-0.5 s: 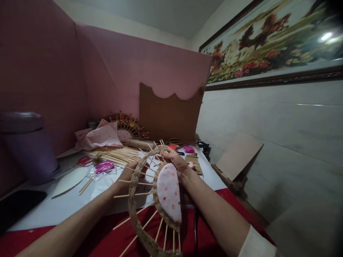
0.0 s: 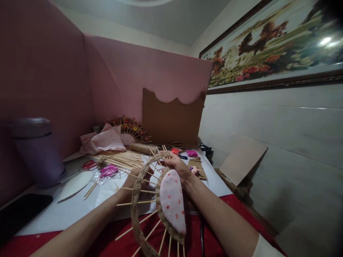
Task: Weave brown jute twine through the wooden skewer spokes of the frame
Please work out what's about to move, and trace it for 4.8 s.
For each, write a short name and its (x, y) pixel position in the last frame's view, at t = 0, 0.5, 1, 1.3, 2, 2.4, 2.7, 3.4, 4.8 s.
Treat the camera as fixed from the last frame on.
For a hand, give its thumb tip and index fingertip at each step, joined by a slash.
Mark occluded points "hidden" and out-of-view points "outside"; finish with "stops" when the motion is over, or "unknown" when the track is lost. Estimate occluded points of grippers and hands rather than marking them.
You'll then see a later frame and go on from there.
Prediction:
fan-shaped skewer frame with pink fabric center: (160, 202) (160, 205) (155, 208) (155, 209) (155, 208) (154, 206) (155, 204) stops
left hand: (151, 181)/(152, 176) (149, 181)/(151, 176) (149, 171)/(152, 167) (149, 175)/(151, 170) (141, 169)/(144, 171) (144, 168)/(136, 173) (144, 164)/(135, 173) (144, 169)/(146, 169) (137, 169)/(137, 171)
right hand: (162, 160)/(162, 153) (163, 160)/(163, 152) (157, 167)/(155, 159) (155, 171)/(154, 162) (155, 171)/(153, 161) (155, 170)/(154, 162) (155, 169)/(154, 160) (156, 169)/(154, 160) (161, 163)/(160, 155)

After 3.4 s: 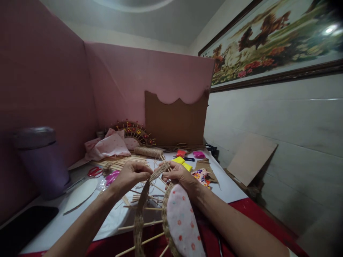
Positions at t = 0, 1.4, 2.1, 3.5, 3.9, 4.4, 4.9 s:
fan-shaped skewer frame with pink fabric center: (166, 214) (167, 213) (170, 208) (167, 204) (167, 203) (168, 202) (169, 198)
brown jute twine strand: (152, 172) (145, 176) (147, 172) (142, 168) (146, 172) (145, 173) (147, 168)
left hand: (151, 175)/(154, 176) (144, 176)/(144, 177) (144, 179)/(149, 177) (143, 169)/(142, 172) (147, 176)/(148, 176) (143, 172)/(143, 176) (145, 169)/(150, 170)
right hand: (164, 175)/(161, 165) (169, 168)/(168, 159) (172, 164)/(172, 157) (174, 162)/(175, 156) (175, 161)/(176, 155) (177, 161)/(177, 153) (182, 153)/(177, 151)

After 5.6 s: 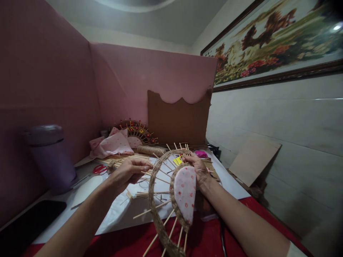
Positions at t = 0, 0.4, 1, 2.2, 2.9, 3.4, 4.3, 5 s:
fan-shaped skewer frame with pink fabric center: (174, 195) (174, 195) (174, 195) (175, 188) (175, 188) (171, 185) (169, 172) (170, 171)
brown jute twine strand: (151, 166) (150, 166) (152, 167) (152, 166) (153, 165) (150, 160) (146, 157) (149, 158)
left hand: (151, 168)/(153, 170) (146, 167)/(150, 166) (151, 168)/(154, 169) (155, 168)/(151, 170) (154, 164)/(146, 172) (151, 158)/(141, 166) (147, 159)/(145, 159) (147, 163)/(150, 158)
right hand: (182, 156)/(186, 154) (183, 157)/(185, 152) (183, 156)/(185, 151) (188, 151)/(191, 149) (189, 150)/(185, 152) (189, 148)/(183, 151) (178, 162)/(172, 159) (179, 161)/(173, 159)

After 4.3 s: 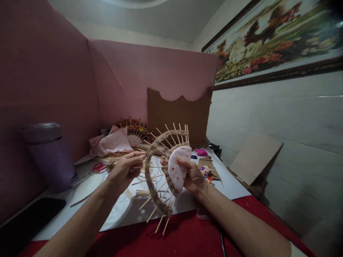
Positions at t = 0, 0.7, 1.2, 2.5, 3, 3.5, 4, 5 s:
fan-shaped skewer frame with pink fabric center: (168, 170) (170, 169) (174, 165) (177, 160) (178, 159) (180, 160) (177, 162) (177, 162)
brown jute twine strand: (145, 156) (148, 156) (152, 161) (155, 162) (157, 164) (158, 165) (157, 168) (156, 169)
left hand: (146, 157)/(144, 157) (146, 161)/(149, 156) (149, 167)/(155, 162) (154, 166)/(159, 164) (156, 168)/(160, 166) (157, 169)/(161, 167) (158, 170)/(153, 178) (158, 168)/(152, 174)
right hand: (177, 160)/(171, 157) (178, 159)/(173, 157) (182, 155)/(177, 152) (186, 153)/(185, 149) (186, 151)/(183, 147) (188, 150)/(185, 146) (186, 153)/(182, 149) (186, 154)/(181, 151)

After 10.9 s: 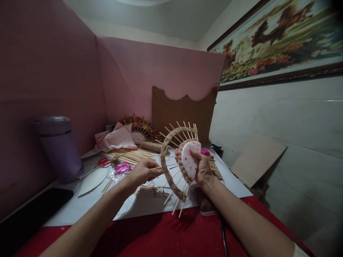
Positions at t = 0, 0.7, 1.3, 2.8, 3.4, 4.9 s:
left hand: (166, 170)/(157, 176) (167, 171)/(157, 176) (166, 171)/(157, 176) (167, 173)/(159, 178) (167, 172)/(157, 177) (165, 171)/(166, 172)

